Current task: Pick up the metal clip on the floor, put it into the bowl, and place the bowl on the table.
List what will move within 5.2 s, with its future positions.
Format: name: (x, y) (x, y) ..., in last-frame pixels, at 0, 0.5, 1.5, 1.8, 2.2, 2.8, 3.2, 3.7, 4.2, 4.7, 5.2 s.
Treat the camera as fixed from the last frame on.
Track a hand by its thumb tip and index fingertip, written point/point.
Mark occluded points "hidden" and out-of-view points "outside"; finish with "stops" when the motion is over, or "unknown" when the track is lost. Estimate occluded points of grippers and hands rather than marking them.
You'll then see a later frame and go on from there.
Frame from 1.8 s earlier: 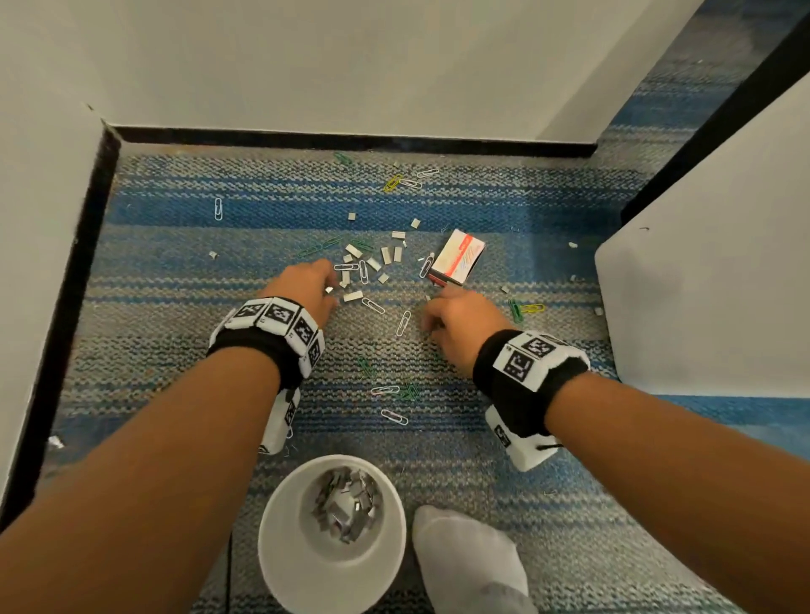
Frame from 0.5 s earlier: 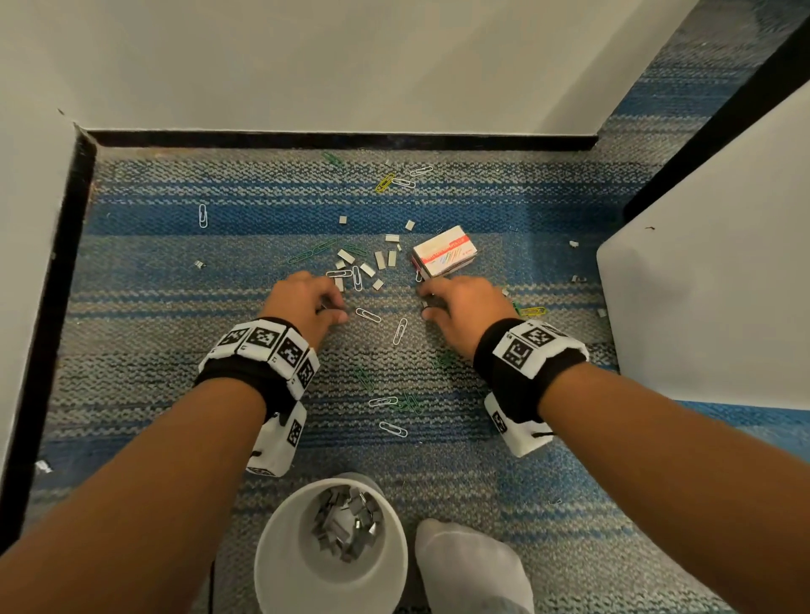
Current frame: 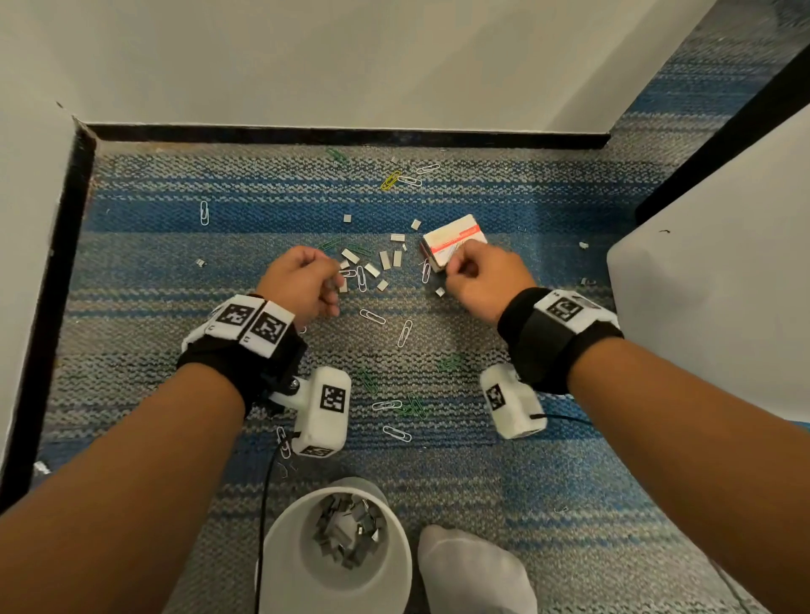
metal staple strip: (351, 256) (351, 256) (306, 265) (289, 268) hidden hidden hidden hidden hidden hidden hidden
left hand: (332, 263)/(330, 267) (355, 282)/(344, 269) (352, 243)/(343, 246) (294, 270)/(298, 285) (337, 578)/(354, 582) (265, 507)/(292, 509) (299, 301)/(300, 294) (332, 300)/(333, 283) (346, 307)/(329, 307) (362, 314)/(353, 308) (353, 285)/(339, 263)
right hand: (448, 275)/(453, 278) (404, 287)/(402, 285) (384, 288)/(391, 290) (376, 286)/(362, 286) (333, 446)/(307, 453) (330, 499)/(315, 506) (479, 311)/(465, 305) (502, 295)/(506, 285) (580, 313)/(592, 279) (586, 273)/(579, 264) (516, 287)/(520, 283)

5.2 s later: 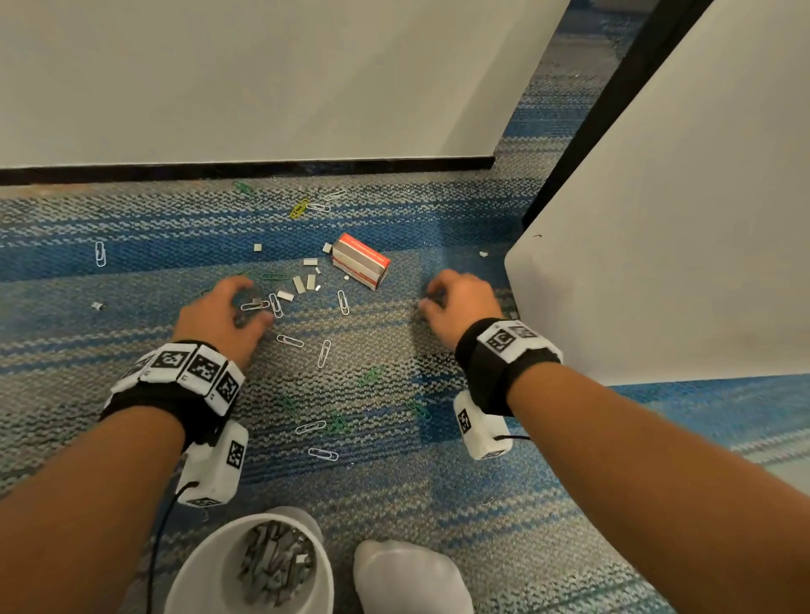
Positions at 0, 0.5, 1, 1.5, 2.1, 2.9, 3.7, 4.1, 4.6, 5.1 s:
left hand: (267, 312)/(252, 293) (253, 313)/(253, 303) (224, 299)/(221, 328) (221, 310)/(225, 325) (260, 333)/(256, 315) (277, 323)/(273, 296) (228, 278)/(236, 287) (226, 288)/(227, 294) (295, 283)/(295, 269) (307, 276)/(300, 279)
right hand: (426, 299)/(430, 294) (480, 323)/(471, 317) (468, 305)/(477, 299) (484, 313)/(485, 314) (481, 327)/(493, 315) (401, 321)/(406, 320) (336, 265)/(336, 270) (300, 279)/(313, 279) (334, 281)/(321, 291) (325, 247)/(329, 238)

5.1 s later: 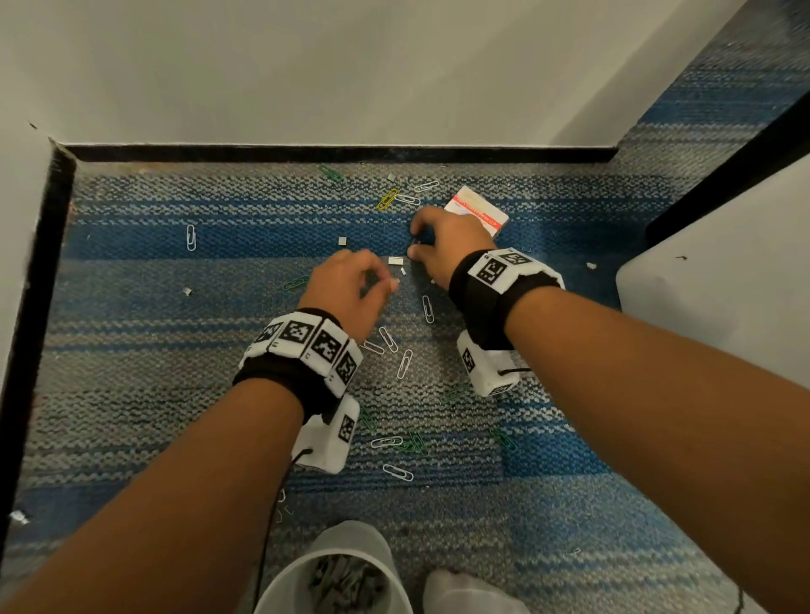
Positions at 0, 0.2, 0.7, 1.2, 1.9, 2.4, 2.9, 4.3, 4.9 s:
left hand: (395, 277)/(387, 280) (359, 264)/(354, 267) (357, 246)/(345, 224) (342, 250)/(335, 234) (268, 302)/(276, 304) (294, 457)/(307, 443) outside/(311, 521) outside/(311, 589) (115, 586)/(103, 566)
right hand: (413, 244)/(417, 234) (414, 233)/(423, 238) (382, 241)/(392, 238) (393, 164)/(405, 166) (383, 311)/(382, 301) (367, 425)/(376, 404) outside (412, 560)/(391, 567) (364, 508)/(351, 520)

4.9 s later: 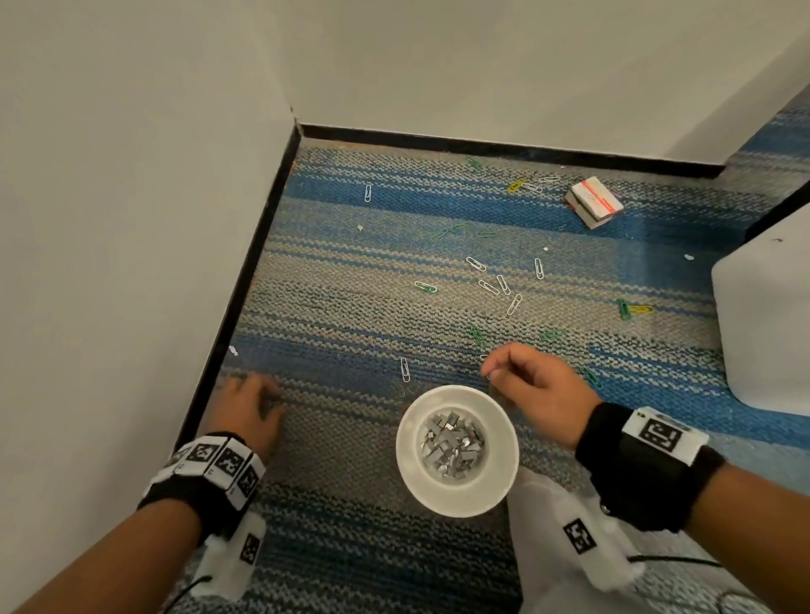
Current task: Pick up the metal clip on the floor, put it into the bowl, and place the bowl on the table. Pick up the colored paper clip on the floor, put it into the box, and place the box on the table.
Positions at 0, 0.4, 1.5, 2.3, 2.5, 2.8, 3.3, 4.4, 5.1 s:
white plastic bowl: (457, 451) (457, 451) (457, 451) (502, 213) outside hidden hidden hidden hidden
left hand: (278, 416)/(274, 399) (328, 386)/(337, 385) (430, 528)/(437, 384) (492, 294)/(511, 169) unknown
right hand: (487, 372)/(479, 374) (497, 385)/(488, 390) (507, 478)/(486, 369) (581, 286)/(612, 222) unknown

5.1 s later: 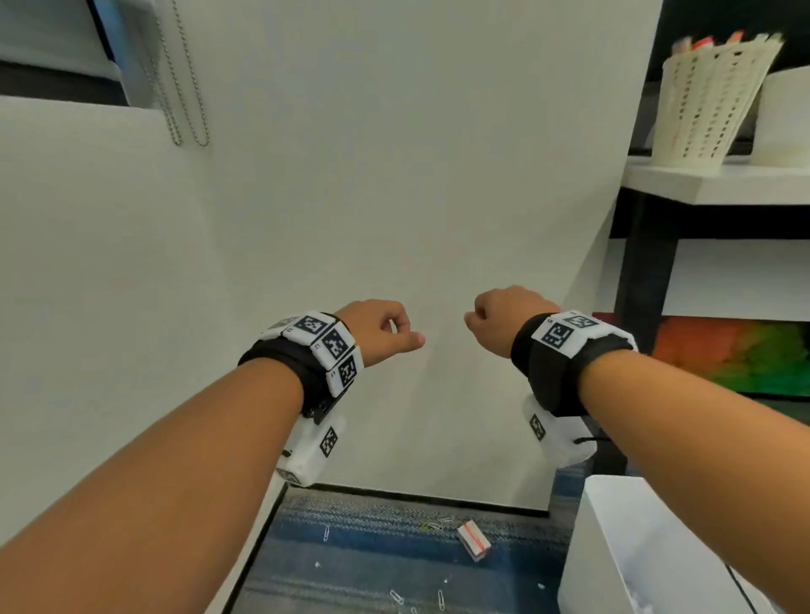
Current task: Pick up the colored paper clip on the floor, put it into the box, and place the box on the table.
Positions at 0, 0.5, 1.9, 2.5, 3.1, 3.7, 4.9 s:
small red-and-white cardboard box: (473, 539) (473, 539) outside outside stops
left hand: (428, 336)/(408, 341) (395, 535)/(395, 533) outside outside outside outside outside
right hand: (470, 311)/(484, 328) (466, 540)/(469, 529) outside outside outside outside outside

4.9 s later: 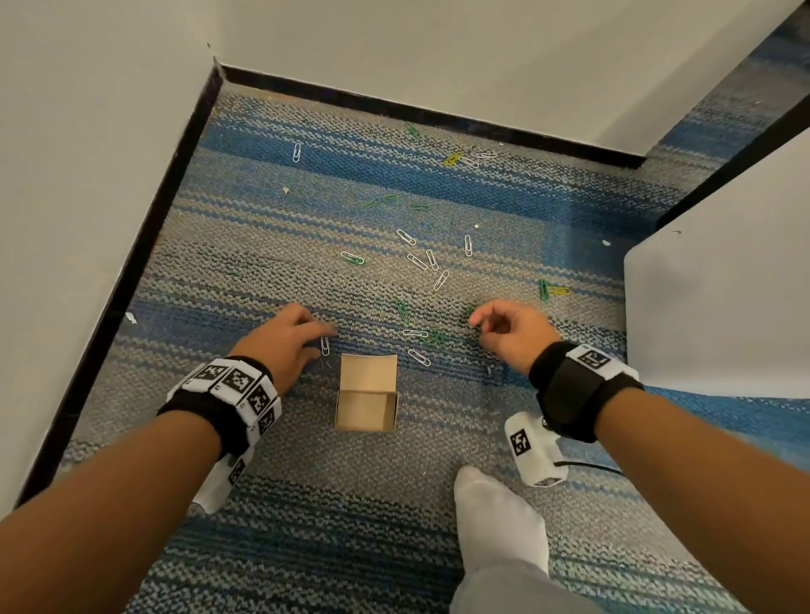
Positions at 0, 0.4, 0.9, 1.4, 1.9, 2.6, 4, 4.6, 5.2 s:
white paper clip: (419, 357) (419, 357) (436, 334) hidden hidden hidden hidden hidden hidden
white paper clip: (415, 333) (415, 333) (415, 333) (405, 319) (394, 304) hidden hidden hidden hidden
left hand: (315, 351)/(332, 332) (322, 339)/(319, 339) (388, 308)/(390, 313) (414, 330)/(412, 324) (389, 315)/(387, 309) (374, 288)/(392, 279) (353, 234)/(343, 240) (409, 246)/(413, 235) (409, 237)/(419, 238)
right hand: (484, 340)/(472, 328) (478, 337)/(477, 329) (440, 334)/(432, 327) (438, 343)/(444, 328) (448, 327)/(436, 320) (403, 309)/(403, 301) (440, 265)/(436, 260) (429, 260)/(433, 247) (464, 240)/(470, 235)

